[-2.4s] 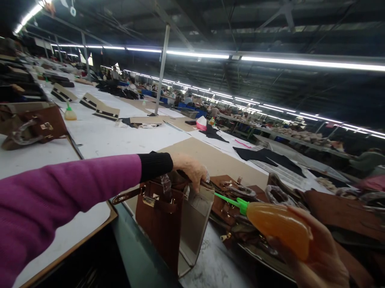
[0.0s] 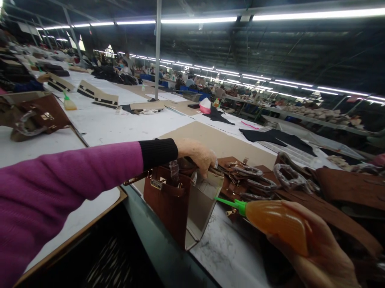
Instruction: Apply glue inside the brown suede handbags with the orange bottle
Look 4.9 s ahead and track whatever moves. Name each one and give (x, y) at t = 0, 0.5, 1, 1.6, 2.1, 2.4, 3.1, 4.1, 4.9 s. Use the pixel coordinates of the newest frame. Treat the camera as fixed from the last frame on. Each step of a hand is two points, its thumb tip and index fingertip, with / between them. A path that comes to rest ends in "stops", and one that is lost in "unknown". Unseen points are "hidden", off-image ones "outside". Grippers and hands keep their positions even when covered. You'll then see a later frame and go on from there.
orange glue bottle with green nozzle: (274, 222) (265, 238) (255, 253) (255, 249) (236, 221) (236, 214) (232, 224) (229, 241) (223, 252)
brown suede handbag: (182, 200) (183, 200) (183, 201) (181, 196) (161, 186) (156, 193) (153, 211) (158, 219) (158, 218)
left hand: (204, 177)/(206, 176) (204, 177)/(208, 177) (204, 177)/(208, 178) (200, 170)/(203, 170) (177, 166)/(178, 168) (167, 183)/(178, 178) (169, 198)/(176, 190) (157, 224)/(171, 210) (160, 219)/(171, 211)
right hand: (271, 232)/(285, 206) (268, 247)/(275, 221) (252, 261)/(260, 235) (256, 250)/(261, 229) (237, 222)/(246, 209) (233, 216)/(247, 202) (231, 228)/(240, 210) (228, 240)/(235, 226) (224, 250)/(230, 234)

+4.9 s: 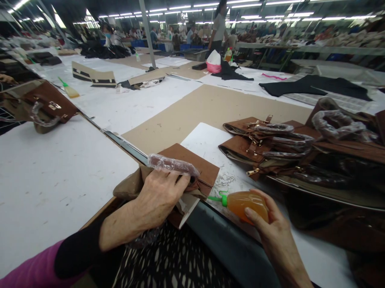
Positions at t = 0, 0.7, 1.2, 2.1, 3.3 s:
orange glue bottle with green nozzle: (245, 206) (241, 223) (241, 231) (238, 239) (247, 211)
left hand: (176, 183)/(187, 175) (180, 183)/(189, 176) (178, 184)/(188, 175) (182, 184)/(190, 176) (184, 173)/(190, 166)
right hand: (247, 205)/(252, 192) (241, 224)/(246, 203) (244, 225)/(245, 211) (242, 232)/(240, 220) (243, 212)/(259, 197)

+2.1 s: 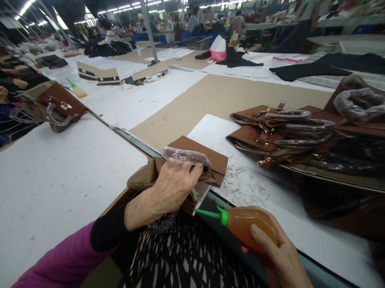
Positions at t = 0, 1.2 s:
orange glue bottle with green nozzle: (250, 226) (258, 200)
left hand: (190, 175)/(198, 166) (192, 163)/(198, 157)
right hand: (254, 220)/(251, 209) (255, 201)/(272, 187)

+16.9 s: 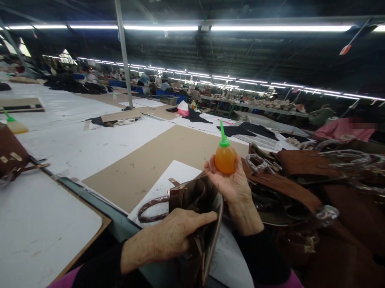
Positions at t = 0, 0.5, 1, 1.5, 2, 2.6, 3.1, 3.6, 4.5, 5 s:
orange glue bottle with green nozzle: (226, 158) (223, 158) (206, 167) (207, 167) (206, 168) (221, 172) (245, 191) (236, 187) (228, 187) (231, 187)
brown suede handbag: (196, 220) (179, 212) (162, 212) (166, 212) (167, 211) (162, 206) (148, 203) (151, 203) stops
left hand: (186, 236)/(218, 220) (143, 234)/(153, 239) (133, 211)/(128, 204) (167, 202)/(152, 195) (169, 190)/(166, 191) (161, 174)/(163, 177) (165, 173)/(166, 174) (172, 174)/(175, 175) (174, 176)/(176, 176) (175, 176)/(178, 176)
right hand: (237, 152)/(227, 152) (234, 150)/(225, 152) (215, 156)/(208, 156) (215, 158)/(209, 156) (216, 157)/(207, 157) (229, 163)/(217, 163) (244, 198)/(247, 177) (232, 192)/(245, 169) (223, 193)/(238, 173) (224, 193)/(241, 172)

